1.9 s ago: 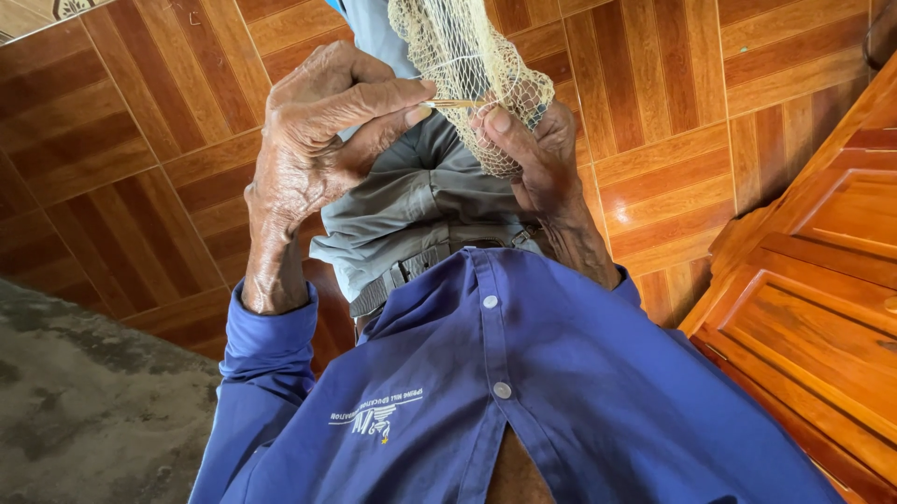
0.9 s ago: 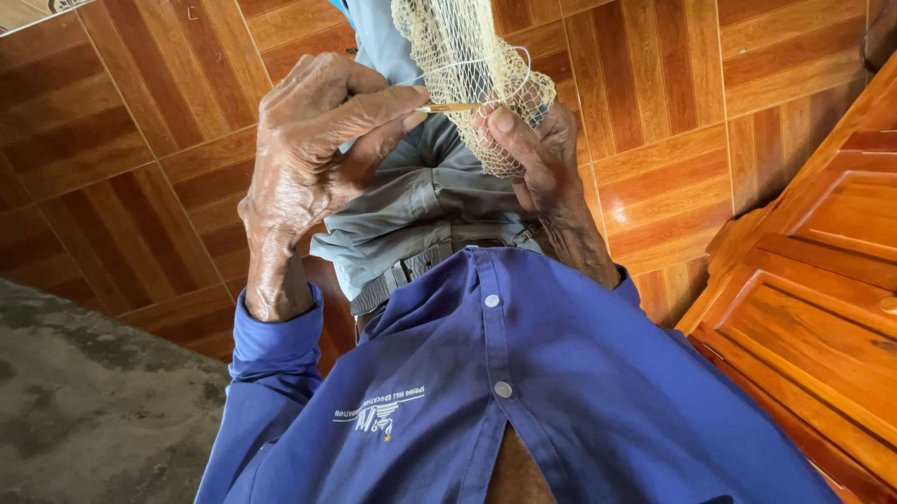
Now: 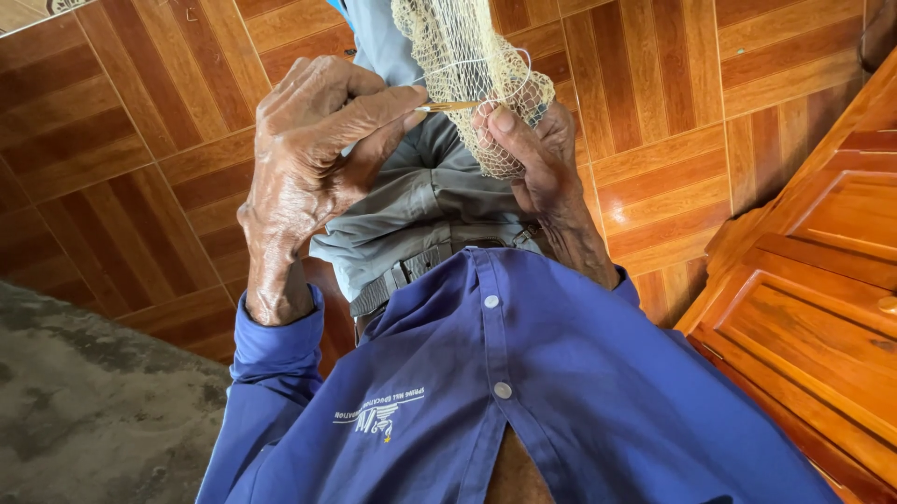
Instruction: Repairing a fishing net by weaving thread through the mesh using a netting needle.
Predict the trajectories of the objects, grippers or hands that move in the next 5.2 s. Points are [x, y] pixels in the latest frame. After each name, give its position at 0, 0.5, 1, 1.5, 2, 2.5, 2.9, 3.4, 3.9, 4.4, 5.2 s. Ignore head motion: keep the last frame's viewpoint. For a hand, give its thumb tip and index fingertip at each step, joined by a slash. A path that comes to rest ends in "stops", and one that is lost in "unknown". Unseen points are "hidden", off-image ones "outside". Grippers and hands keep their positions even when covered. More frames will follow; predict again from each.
cream fishing net: [481, 70] [481, 68] [486, 68] [482, 69] [482, 70] [481, 69] [491, 65] [501, 51] [487, 50] [486, 65] [492, 71]
netting needle: [443, 106] [455, 100] [458, 101] [466, 106] [471, 101] [482, 98] [512, 97] [527, 92] [407, 147] [410, 151] [414, 156]
left hand: [414, 111]/[418, 94] [425, 106]/[432, 90] [440, 114]/[440, 92] [444, 126]/[447, 103] [449, 119]/[452, 97] [461, 117]/[460, 88] [479, 97]/[456, 78] [519, 75]/[475, 42] [374, 226]/[375, 238] [445, 146]/[435, 115] [444, 141]/[441, 100]
right hand: [499, 119]/[532, 151] [502, 119]/[536, 140] [502, 118]/[534, 128] [505, 116]/[490, 123] [504, 105]/[497, 117] [507, 126]/[507, 118] [496, 122]/[529, 143] [497, 120]/[506, 126] [486, 105]/[547, 136] [483, 111]/[522, 165] [513, 161]/[504, 126]

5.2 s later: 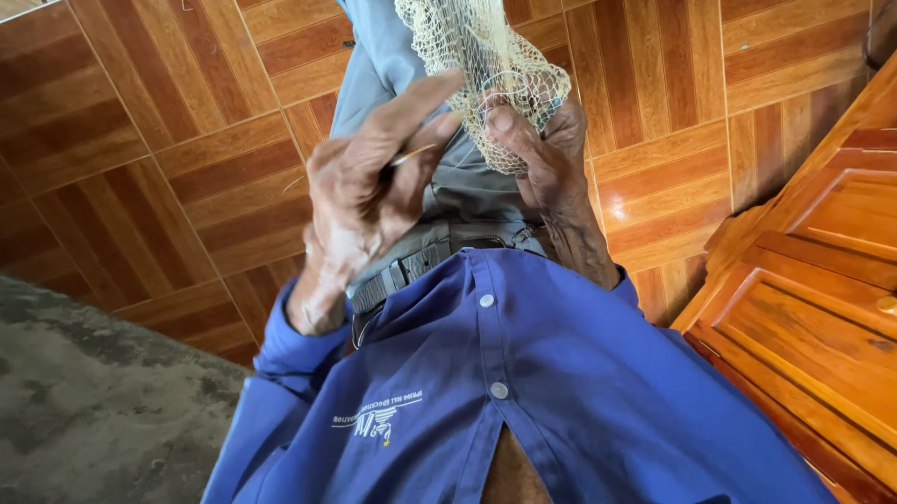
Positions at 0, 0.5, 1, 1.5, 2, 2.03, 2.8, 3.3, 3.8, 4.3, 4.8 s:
cream fishing net: [491, 67] [512, 68] [514, 68] [516, 68] [509, 69] [508, 69] [511, 70] [509, 69] [493, 65] stops
netting needle: [409, 155] [434, 91] [408, 79] [412, 84] [401, 87] [402, 86] [404, 81] [410, 100] [430, 203] [482, 208] [480, 207]
left hand: [440, 140]/[437, 98] [470, 69]/[476, 67] [474, 49]/[462, 53] [481, 48]/[463, 63] [466, 51]/[459, 63] [467, 50]/[460, 63] [469, 41]/[464, 49] [476, 68]/[464, 57] [476, 183]/[468, 163] [491, 199]/[499, 190] [477, 205]/[511, 175]
right hand: [511, 159]/[502, 124] [498, 118]/[555, 127] [498, 102]/[521, 115] [493, 103]/[506, 65] [504, 153]/[507, 101] [506, 135]/[501, 99] [497, 103]/[541, 113] [497, 104]/[544, 106] [471, 191]/[505, 97] [508, 104]/[550, 103] [507, 111]/[531, 104]

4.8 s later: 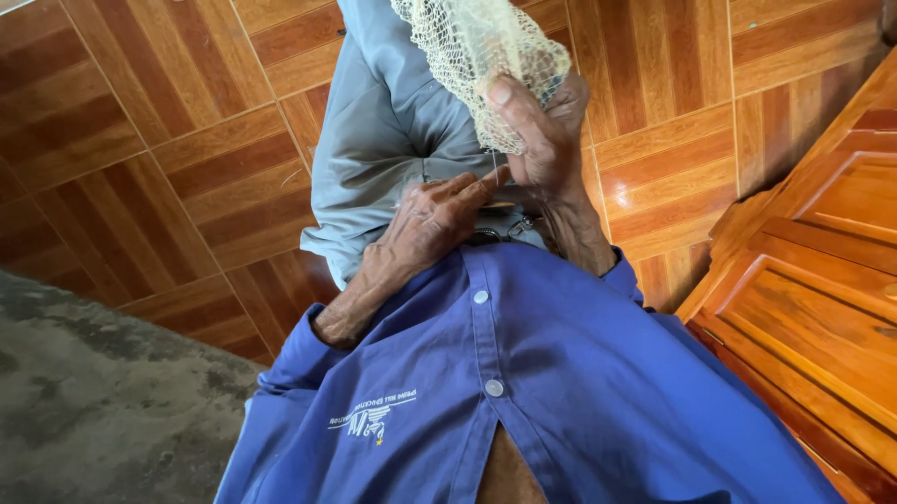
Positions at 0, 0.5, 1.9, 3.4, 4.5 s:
cream fishing net: [486, 53] [498, 50] [521, 46] [511, 48] [504, 50]
netting needle: [473, 201] [471, 200] [471, 203] hidden [475, 181]
left hand: [471, 199]/[506, 168] [461, 198]/[493, 162] [461, 194]/[496, 164] [477, 181]/[519, 150] [469, 173]/[499, 140]
right hand: [501, 101]/[525, 93] [518, 111]/[523, 84] [543, 111]/[563, 80] [546, 73]/[555, 73] [544, 90]/[567, 127]

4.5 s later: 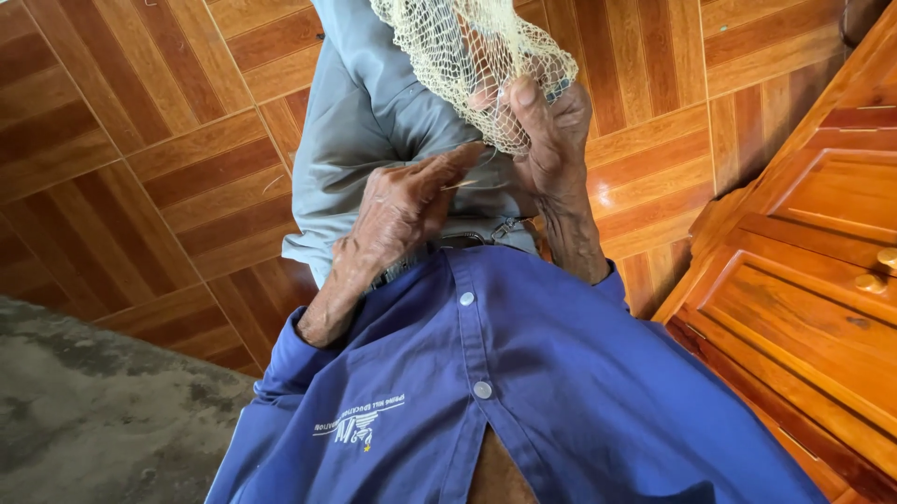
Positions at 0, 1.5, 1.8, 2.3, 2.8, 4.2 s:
cream fishing net: [479, 56] [508, 53] [508, 48] [519, 49] [533, 50] [487, 55]
netting needle: [454, 186] [395, 81] [396, 89] [424, 84] [445, 78] [351, 97]
left hand: [449, 179]/[476, 145] [458, 72]/[420, 32] [462, 66]/[462, 72] [495, 74]/[497, 66] [514, 72]/[508, 73] [357, 190]/[413, 80]
right hand: [519, 95]/[544, 131] [511, 94]/[556, 134] [516, 95]/[557, 122] [521, 97]/[566, 124] [523, 87]/[574, 120] [514, 109]/[550, 135]

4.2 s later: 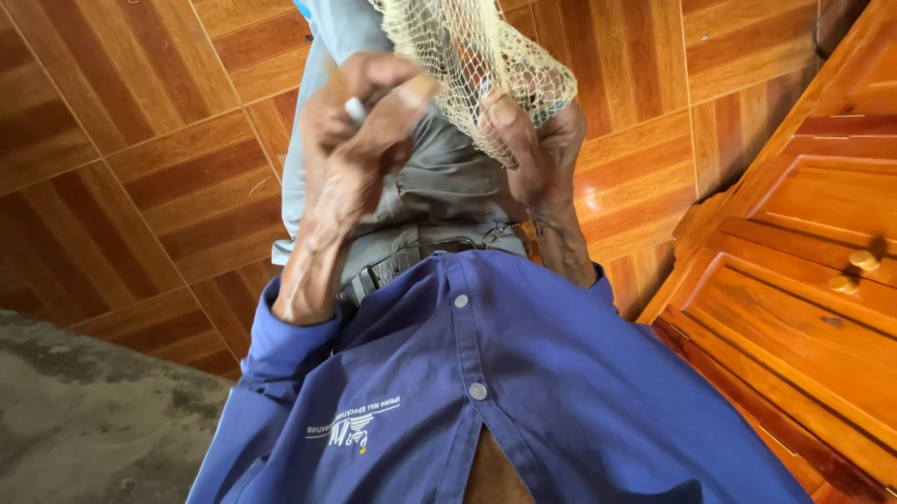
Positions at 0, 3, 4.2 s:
cream fishing net: [481, 62] [485, 39] [507, 35]
netting needle: [350, 102] hidden [253, 110]
left hand: [355, 194]/[414, 87] [539, 231]/[569, 206] [283, 62]/[349, 57]
right hand: [507, 115]/[542, 142] [572, 70]/[547, 81] [572, 51]/[559, 26]

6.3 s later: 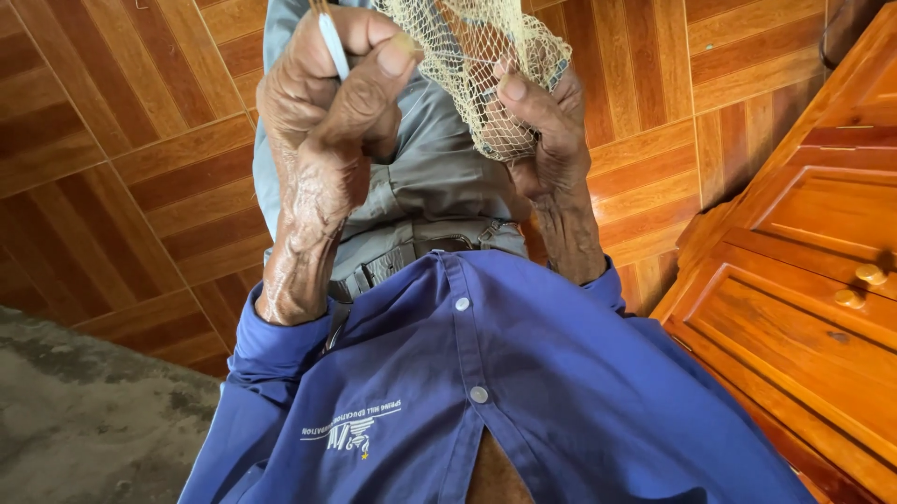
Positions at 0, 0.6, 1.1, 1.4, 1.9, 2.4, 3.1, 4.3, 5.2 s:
cream fishing net: [481, 59] [481, 53] [482, 48] [488, 51] [493, 50] [503, 52] [507, 55] [520, 54] [532, 50]
netting needle: [332, 42] [406, 101] [486, 157] [468, 93] [478, 74] [490, 69] [499, 66] [520, 81] [566, 119]
left hand: [402, 49]/[401, 71] [468, 123]/[469, 120] [518, 176]/[518, 157] [443, 125]/[457, 95] [455, 96]/[463, 68] [457, 86]/[471, 61] [466, 66]/[482, 43] [482, 93]/[509, 63] [549, 108]/[562, 77]
right hand: [516, 95]/[531, 83] [504, 91]/[542, 94] [530, 69]/[542, 85] [536, 65]/[523, 69] [543, 56]/[523, 56] [550, 49]/[518, 58] [548, 73]/[544, 45] [540, 65]/[540, 74] [515, 109]/[554, 114]

